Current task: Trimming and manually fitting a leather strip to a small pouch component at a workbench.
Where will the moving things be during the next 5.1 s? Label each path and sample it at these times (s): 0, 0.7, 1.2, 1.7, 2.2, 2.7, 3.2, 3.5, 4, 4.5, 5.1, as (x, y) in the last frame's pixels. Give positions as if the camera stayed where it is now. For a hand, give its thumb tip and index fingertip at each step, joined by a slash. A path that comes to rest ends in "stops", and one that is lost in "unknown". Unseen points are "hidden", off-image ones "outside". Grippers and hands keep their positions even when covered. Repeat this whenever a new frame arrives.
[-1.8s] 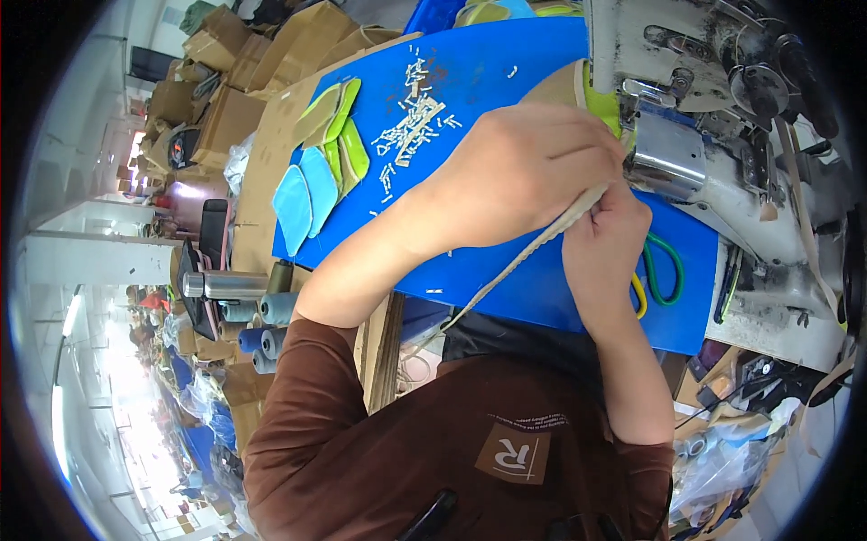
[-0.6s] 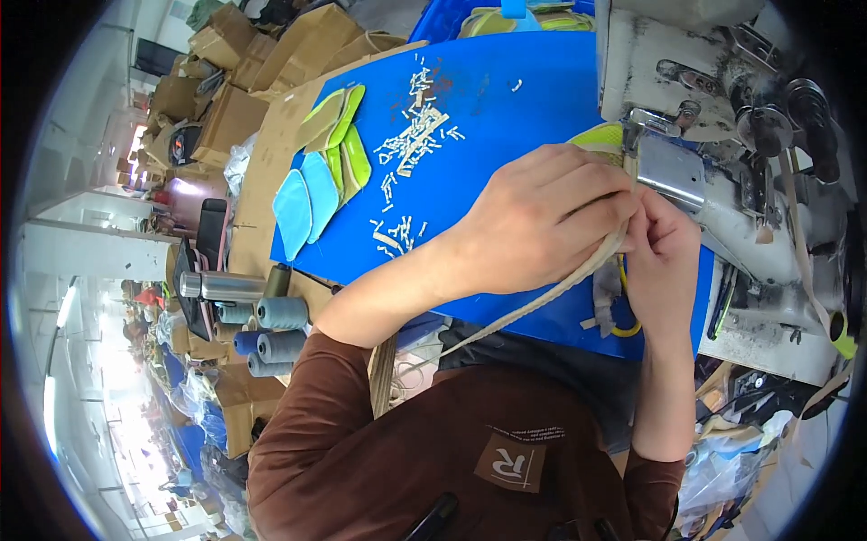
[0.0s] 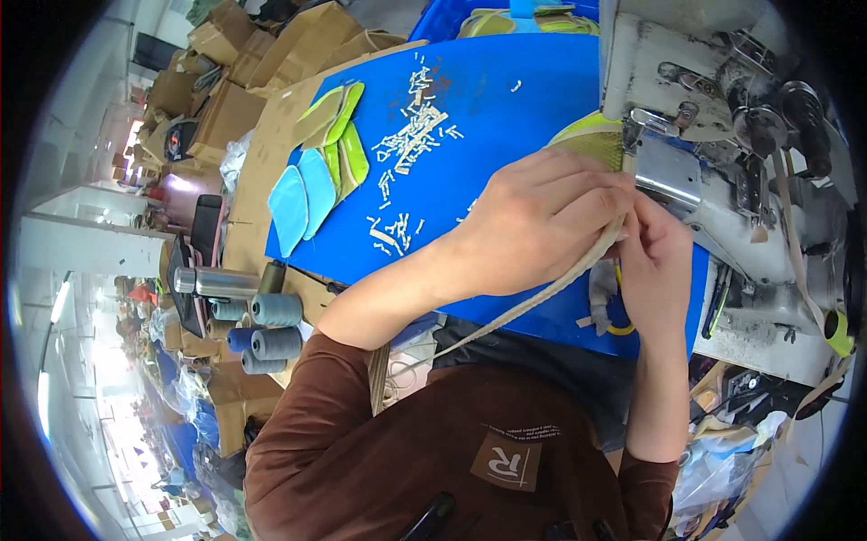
olive mesh pouch panel: (591, 143) (591, 138) (598, 134) (587, 120) (577, 118) (564, 215) (575, 225) (588, 231) (592, 225) (593, 205) (594, 196)
long beige binding strip: (562, 281) (554, 277) (553, 249) (551, 255) (551, 262) (560, 268) (572, 278) (576, 276) (584, 272) (630, 209) (609, 242)
left hand: (610, 229)/(629, 207) (604, 214)/(627, 197) (598, 192)/(621, 171) (598, 203)/(619, 188) (598, 203)/(622, 191) (600, 210)/(625, 195) (610, 214)/(626, 194) (617, 217)/(632, 197) (614, 210)/(632, 190) (622, 216)/(613, 198) (625, 207)/(633, 228)
right hand: (617, 205)/(594, 196) (603, 200)/(591, 197) (572, 200)/(571, 207) (575, 204)/(577, 206) (590, 205)/(585, 204) (613, 203)/(590, 197) (638, 218)/(611, 207) (626, 230)/(618, 203) (634, 218)/(617, 195) (637, 240)/(638, 213) (643, 299)/(650, 262)

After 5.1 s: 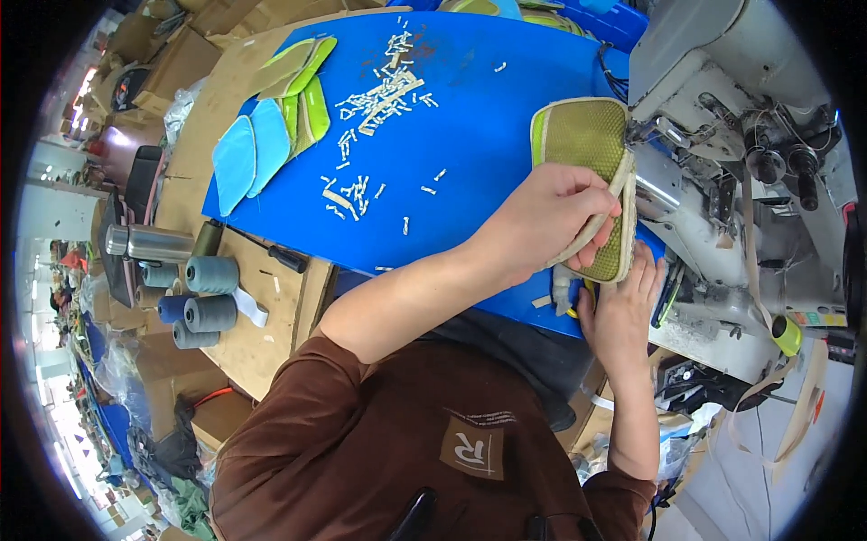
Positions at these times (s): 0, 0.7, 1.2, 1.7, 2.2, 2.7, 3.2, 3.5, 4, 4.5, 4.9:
long beige binding strip: (593, 227) (617, 183) (619, 182) (604, 170) (605, 166) (607, 168) (606, 166) (607, 166) (602, 174) (594, 177) (615, 185)
scissors with green and yellow handles: (572, 287) (683, 306) (674, 273) (634, 317) (622, 319) (624, 311) (629, 312) (628, 311) (630, 300) (637, 283) (678, 292)
left hand: (615, 197)/(616, 218) (613, 204)/(617, 225) (612, 213)/(609, 236) (628, 188)/(607, 209) (631, 181)/(624, 205) (633, 182)/(621, 207) (633, 181)/(624, 208) (633, 180)/(626, 209) (631, 185)/(619, 211) (623, 196)/(605, 206) (620, 192)/(606, 177)
right hand: (603, 285)/(614, 252) (680, 342)/(685, 324) (653, 317)/(683, 283) (649, 351)/(595, 340) (645, 344)/(583, 350) (648, 338)/(583, 347) (655, 337)/(586, 352) (655, 336)/(585, 354) (659, 315)/(588, 341) (671, 299)/(596, 318) (683, 321)/(658, 311)

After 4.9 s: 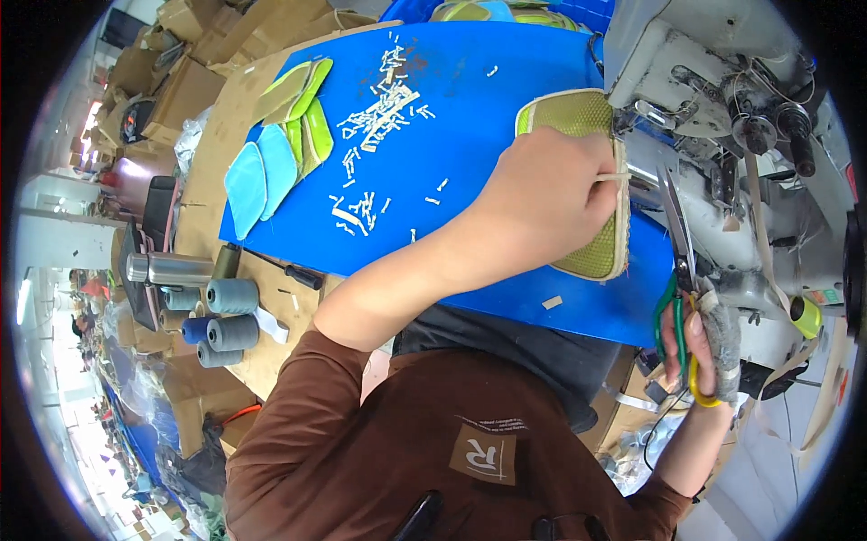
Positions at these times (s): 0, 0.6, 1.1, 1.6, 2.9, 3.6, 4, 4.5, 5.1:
olive mesh pouch panel: (577, 184) (584, 194) (571, 186) (579, 191) (576, 188) (590, 194) (585, 189) (584, 204) (586, 207)
long beige binding strip: (610, 177) (610, 141) (615, 140) (587, 145) (561, 179) (571, 179) (566, 163) (587, 160) (600, 145)
scissors with green and yellow handles: (684, 281) (714, 250) (718, 227) (714, 292) hidden (615, 302) stops
left hand: (615, 184)/(600, 170) (610, 152)/(597, 136) (615, 152)/(603, 135) (601, 151)/(590, 139) (581, 193)/(567, 185) (581, 163)/(570, 155) (598, 168)/(593, 189) (606, 169)/(614, 156) (612, 157)/(606, 134)
right hand: (691, 311)/(669, 303) (711, 276)/(717, 237) (697, 274)/(741, 238) (688, 341)/(716, 304) (606, 200)/(625, 197) (602, 208)/(613, 199) (621, 199)/(622, 189) (625, 205)/(625, 194) (631, 180)/(626, 174)

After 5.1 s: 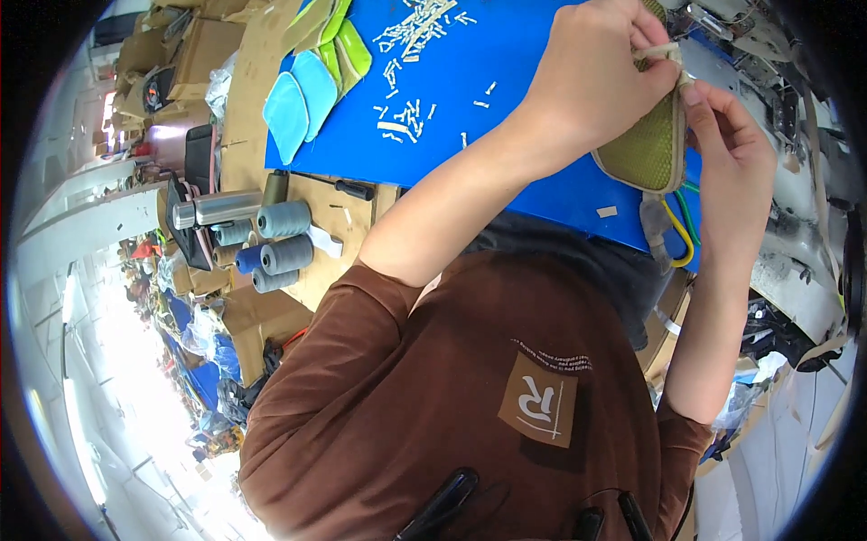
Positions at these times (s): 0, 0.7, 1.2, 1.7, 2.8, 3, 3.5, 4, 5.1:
olive mesh pouch panel: (642, 115) (640, 110) (636, 102) (634, 103) (630, 101) (629, 100) (625, 96) (621, 96) (629, 83)
long beige binding strip: (654, 51) (645, 53) (645, 68) (634, 63) (643, 42) (643, 43) (647, 46) (647, 55) (654, 114)
left hand: (668, 65)/(660, 41) (666, 68)/(653, 85) (666, 81)/(650, 78) (665, 86)/(657, 92) (668, 82)/(662, 96) (658, 80)/(647, 101) (665, 87)/(658, 104) (660, 88)/(639, 106) (655, 95)/(672, 81)
right hand: (689, 93)/(683, 87) (690, 86)/(677, 88) (686, 87)/(669, 90) (686, 88)/(668, 89) (681, 88)/(668, 91) (680, 89)/(667, 92) (681, 93)/(667, 87) (679, 95)/(665, 89) (671, 103)/(658, 104)

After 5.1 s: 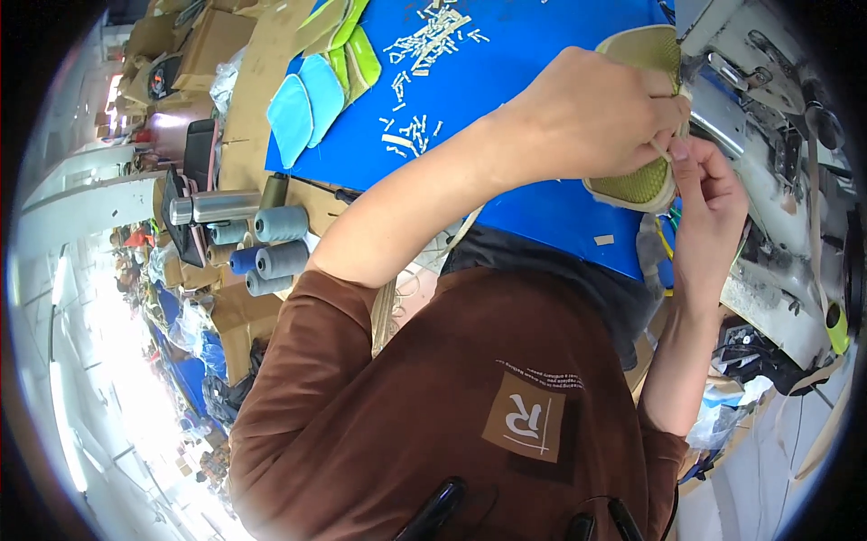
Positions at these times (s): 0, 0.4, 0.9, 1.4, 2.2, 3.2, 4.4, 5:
olive mesh pouch panel: (639, 119) (645, 105) (652, 85) (657, 78) (618, 95) (591, 145) outside hidden
long beige binding strip: (661, 151) (647, 152) (638, 129) (618, 141) (585, 162) (561, 252) (346, 136) (517, 98)
scissors with green and yellow handles: (658, 241) (658, 241) (658, 241) (659, 233) (660, 236) (659, 206) stops
left hand: (664, 133)/(682, 120) (655, 135)/(678, 120) (654, 117)/(660, 91) (687, 180)/(671, 85) (578, 146)/(594, 89) (565, 216)/(573, 152) (320, 94)/(407, 130) (518, 108)/(528, 119)
right hand: (679, 142)/(666, 140) (681, 132)/(669, 136) (683, 128)/(668, 135) (667, 268)/(688, 231) (627, 260)/(671, 242) (626, 175)/(615, 154) (505, 124)/(526, 72) (552, 173)/(544, 186)

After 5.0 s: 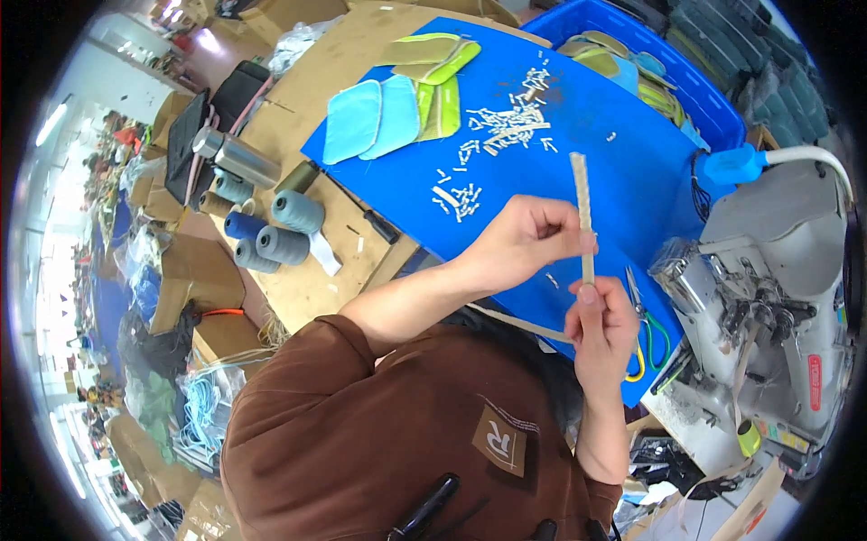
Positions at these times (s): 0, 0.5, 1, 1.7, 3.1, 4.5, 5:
long beige binding strip: (585, 230) (605, 270) (543, 298) (588, 319) (624, 323) (640, 308) (651, 294)
green mesh pouch panel with light blue back: (354, 122) (354, 122) (344, 109) (556, 269) (606, 327) (596, 313) (601, 278)
left hand: (587, 240)/(587, 248) (595, 242)/(591, 245) (341, 121)/(337, 120) (532, 215)/(548, 209) (591, 316)/(615, 304) (629, 291)/(641, 282) (653, 262)/(660, 258)
right hand: (584, 287)/(572, 293) (612, 292)/(597, 295) (556, 324)/(556, 318) (596, 342)/(608, 341) (625, 336)/(641, 329) (640, 322)/(646, 324) (647, 307)/(639, 306)

